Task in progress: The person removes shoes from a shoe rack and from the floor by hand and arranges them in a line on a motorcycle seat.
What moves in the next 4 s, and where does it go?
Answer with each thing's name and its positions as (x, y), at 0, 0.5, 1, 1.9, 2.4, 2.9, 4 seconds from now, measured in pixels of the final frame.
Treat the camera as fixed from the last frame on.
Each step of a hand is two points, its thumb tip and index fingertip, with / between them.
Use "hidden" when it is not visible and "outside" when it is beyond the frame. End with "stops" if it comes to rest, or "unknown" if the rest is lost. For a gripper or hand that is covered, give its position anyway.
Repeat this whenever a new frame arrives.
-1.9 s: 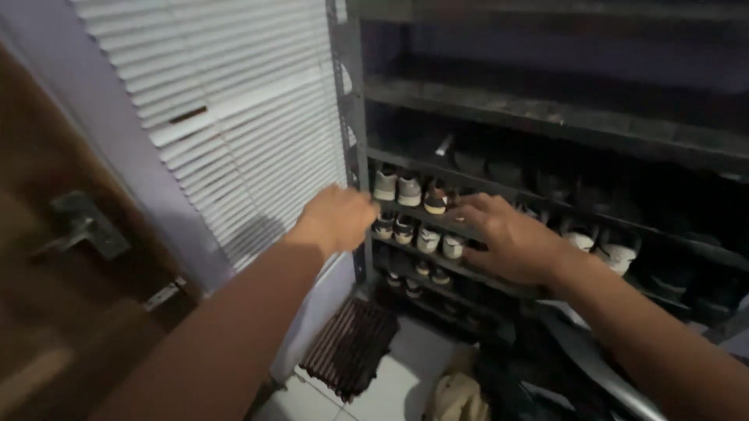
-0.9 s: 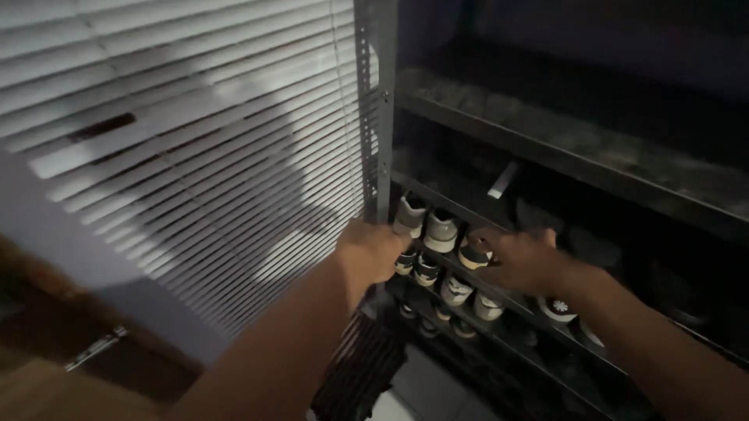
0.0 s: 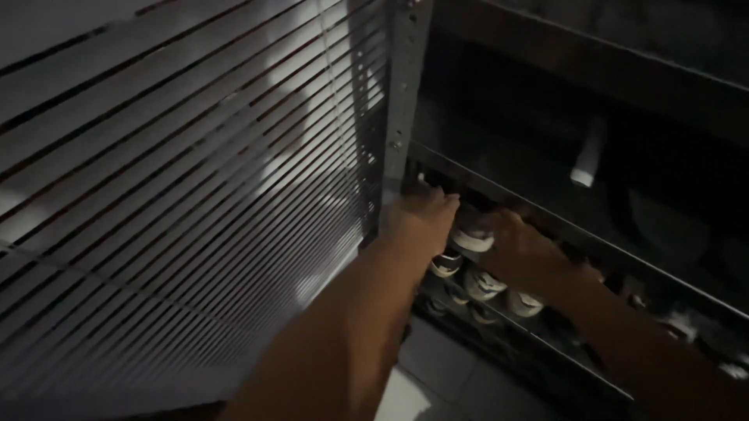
grey running sneaker: (429, 196) (432, 193) (412, 219) hidden outside outside outside
grey running sneaker: (473, 232) (472, 229) (469, 284) hidden hidden hidden hidden
left hand: (440, 223)/(454, 196) (441, 239)/(446, 205) (424, 289)/(428, 232) unknown
right hand: (495, 268)/(495, 249) (475, 244)/(470, 239) (456, 301)/(464, 272) outside outside outside outside

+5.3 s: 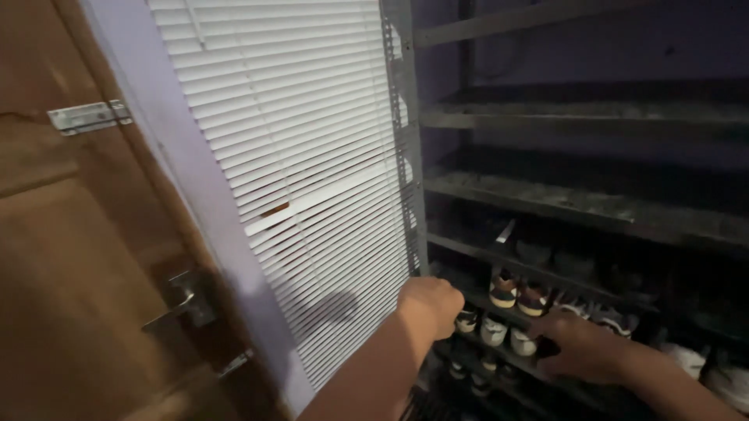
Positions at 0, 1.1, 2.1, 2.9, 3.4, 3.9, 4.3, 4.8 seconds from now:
cream sneaker with brown and navy heel: (503, 288) (490, 270) (491, 298) (448, 289) (468, 303) (609, 333) outside outside
cream sneaker with brown and navy heel: (534, 297) (534, 297) (519, 317) (486, 299) (511, 297) (671, 312) outside outside
left hand: (437, 318)/(437, 319) (480, 297)/(496, 277) (487, 323)/(493, 308) (465, 313)/(456, 303) (490, 328)/(470, 309) (654, 361)/(609, 317) outside outside
right hand: (544, 369)/(528, 336) (523, 313)/(524, 276) (514, 333)/(530, 315) (489, 315)/(491, 306) (514, 321)/(515, 294) (669, 345)/(668, 297) outside outside

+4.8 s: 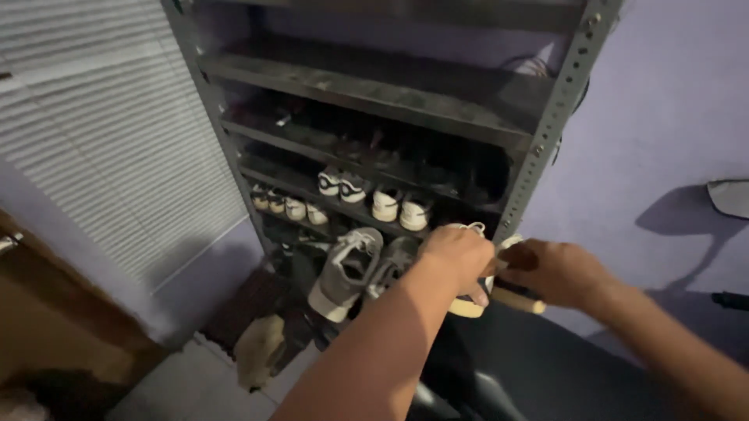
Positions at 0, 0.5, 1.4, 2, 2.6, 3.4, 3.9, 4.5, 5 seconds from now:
cream sneaker with brown and navy heel: (468, 271) (441, 293) (447, 317) stops
cream sneaker with brown and navy heel: (515, 276) (486, 320) (492, 324) (506, 323) stops
white sneaker with black flower-logo heel: (330, 181) (330, 181) (330, 181) (330, 181) (330, 181) (330, 181) (330, 181) (323, 189) (310, 173)
white sneaker with black flower-logo heel: (353, 188) (353, 188) (353, 188) (353, 188) (353, 188) (353, 188) (353, 188) (365, 220) (347, 198)
left hand: (479, 302)/(473, 272) (445, 349)/(452, 325) (460, 327)/(443, 300) (312, 228)/(310, 216) (248, 187)/(254, 181) (290, 168)/(305, 159) (302, 184)/(316, 180) (318, 204)/(334, 191) (303, 194)/(316, 179)
right hand: (506, 275)/(515, 258) (481, 350)/(477, 331) (496, 372)/(495, 344) (392, 240)/(383, 206) (354, 220)/(353, 191) (337, 178)/(342, 157) (338, 205)/(355, 182) (361, 227)/(374, 217) (329, 204)/(346, 198)

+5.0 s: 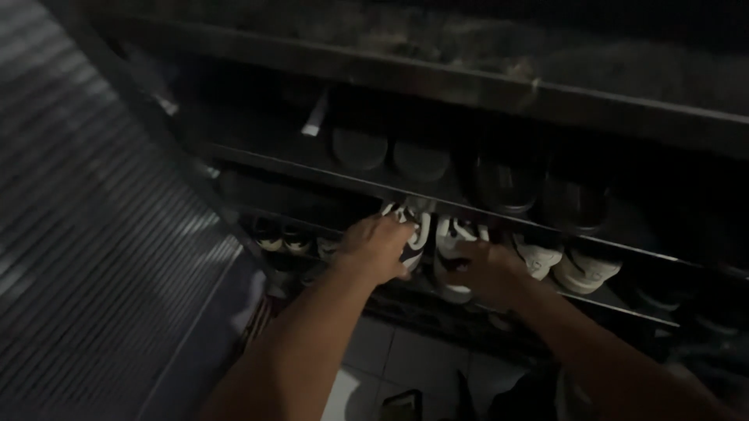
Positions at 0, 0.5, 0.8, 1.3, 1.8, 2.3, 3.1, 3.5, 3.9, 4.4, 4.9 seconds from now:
white sneaker with black flower-logo heel: (405, 234) (360, 313) (334, 401) outside outside outside outside outside outside outside outside
white sneaker with black flower-logo heel: (459, 254) (455, 309) (450, 344) outside outside outside outside outside outside outside outside
left hand: (399, 273)/(406, 235) (359, 413)/(364, 316) outside outside unknown
right hand: (442, 278)/(454, 250) (471, 399)/(460, 323) outside outside unknown

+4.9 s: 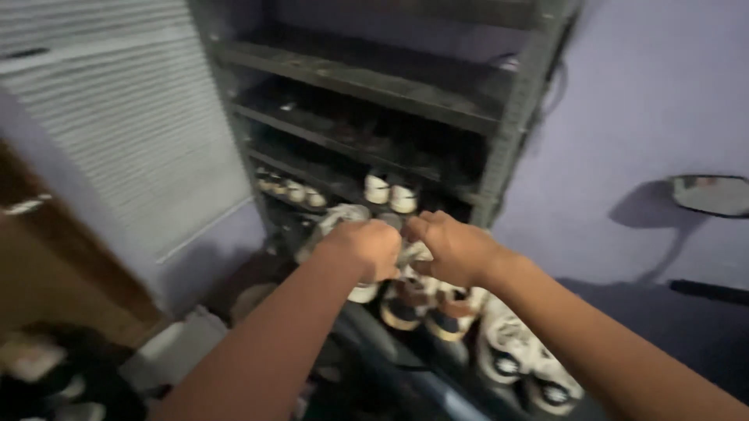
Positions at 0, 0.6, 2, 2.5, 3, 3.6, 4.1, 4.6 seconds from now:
worn off-white sneaker with black stripe: (377, 188) (377, 188) (377, 188) (377, 188) (383, 183) (343, 163) (269, 140) (181, 140)
worn off-white sneaker with black stripe: (403, 198) (403, 198) (403, 198) (403, 198) (417, 211) (387, 196) (295, 161) (228, 150)
left hand: (392, 278)/(383, 267) (195, 233)/(191, 226) (300, 134)/(307, 133) (353, 177)/(361, 178) (372, 202)/(392, 186) (340, 182)/(351, 168) (268, 174)/(273, 152) (202, 182)/(195, 151)
right hand: (415, 271)/(407, 239) (246, 238)/(241, 217) (359, 170)/(370, 155) (401, 209)/(418, 194) (412, 233)/(423, 226) (388, 218)/(392, 213) (290, 175)/(308, 166) (230, 173)/(235, 152)

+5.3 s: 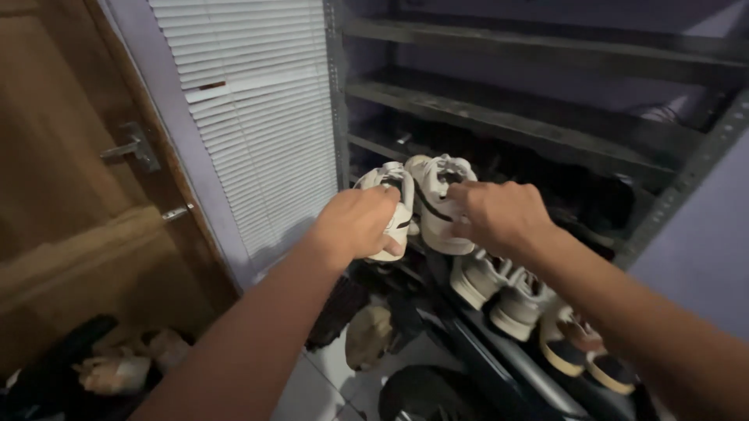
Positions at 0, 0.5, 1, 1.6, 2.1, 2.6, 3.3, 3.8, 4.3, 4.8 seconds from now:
worn off-white sneaker with black stripe: (387, 208) (616, 270) outside outside outside outside outside outside stops
worn off-white sneaker with black stripe: (445, 203) (705, 294) outside outside outside outside outside outside outside outside
left hand: (397, 252)/(383, 211) (630, 326)/(620, 260) outside outside outside outside outside outside outside outside
right hand: (448, 235)/(454, 198) (713, 332)/(727, 293) outside outside outside outside outside outside outside outside

